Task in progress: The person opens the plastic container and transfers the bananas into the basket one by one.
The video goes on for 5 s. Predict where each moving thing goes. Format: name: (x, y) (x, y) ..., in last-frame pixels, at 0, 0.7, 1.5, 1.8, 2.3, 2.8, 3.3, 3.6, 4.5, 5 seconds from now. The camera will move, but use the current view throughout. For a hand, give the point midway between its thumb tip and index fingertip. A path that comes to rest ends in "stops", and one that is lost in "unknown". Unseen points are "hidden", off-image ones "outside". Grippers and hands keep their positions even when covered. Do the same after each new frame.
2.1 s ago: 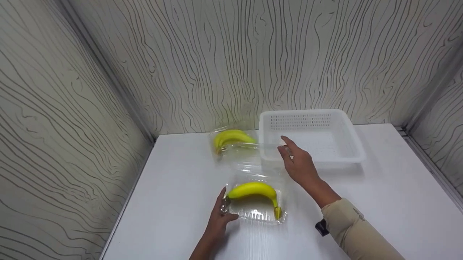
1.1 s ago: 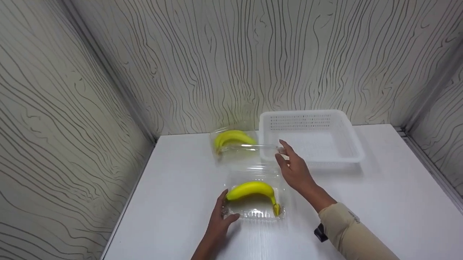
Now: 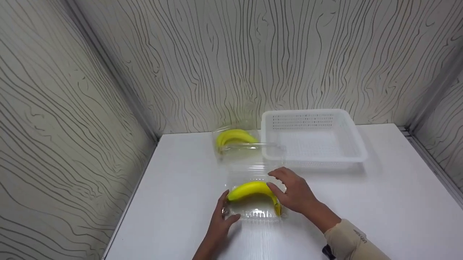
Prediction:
right hand: (274, 186) (261, 193) (266, 195) stops

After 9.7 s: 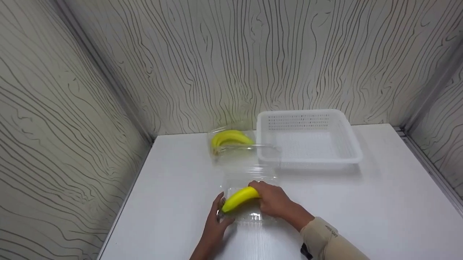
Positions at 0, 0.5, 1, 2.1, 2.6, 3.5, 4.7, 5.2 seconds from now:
small bunch of yellow bananas: (250, 193) (251, 189) (258, 181) (283, 167) (293, 163) (305, 156) (319, 141) (321, 129)
right hand: (261, 201) (258, 197) (264, 190) (289, 176) (300, 172) (314, 164) (329, 149) (333, 138)

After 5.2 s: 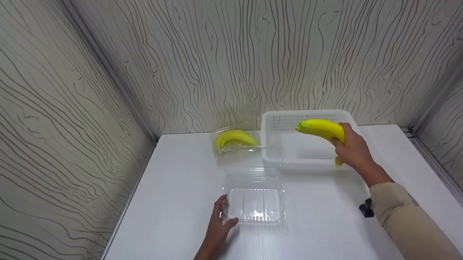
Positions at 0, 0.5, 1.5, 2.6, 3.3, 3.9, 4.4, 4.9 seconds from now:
small bunch of yellow bananas: (327, 129) (326, 124) (326, 137) stops
right hand: (339, 139) (338, 135) (341, 148) (340, 149) (339, 150) (340, 150) (339, 150) (337, 139)

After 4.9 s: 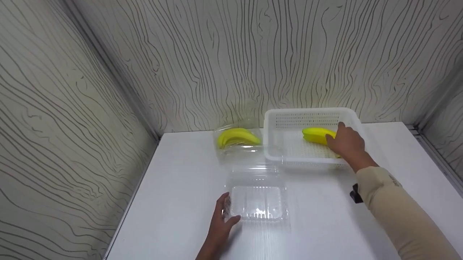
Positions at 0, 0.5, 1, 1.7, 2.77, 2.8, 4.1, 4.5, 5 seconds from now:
clear plastic clamshell container: (255, 186) (256, 185) (255, 186) (256, 186) (254, 186) (254, 186) (222, 185) (214, 183) (206, 181)
left hand: (240, 209) (241, 209) (240, 210) (241, 210) (240, 211) (240, 211) (206, 211) (194, 208) (181, 212)
right hand: (340, 137) (323, 146) (309, 161) (290, 165) (285, 200) (285, 200) (251, 197) (241, 199) (232, 199)

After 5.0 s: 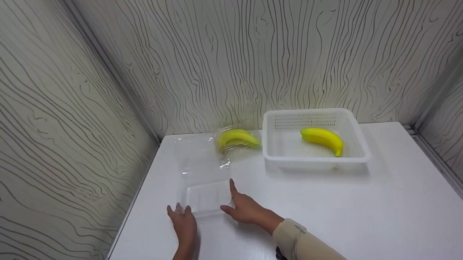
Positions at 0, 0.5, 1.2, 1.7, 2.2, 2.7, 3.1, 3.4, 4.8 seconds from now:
clear plastic clamshell container: (206, 181) (199, 179) (193, 180) (192, 177) (184, 170) (179, 163) (176, 161) stops
left hand: (182, 212) (176, 215) (178, 212) (175, 212) (167, 203) (161, 194) (164, 192) (168, 191) (222, 160)
right hand: (232, 199) (228, 195) (222, 198) (238, 198) (264, 192) (269, 190) (270, 190) (270, 190) (268, 186)

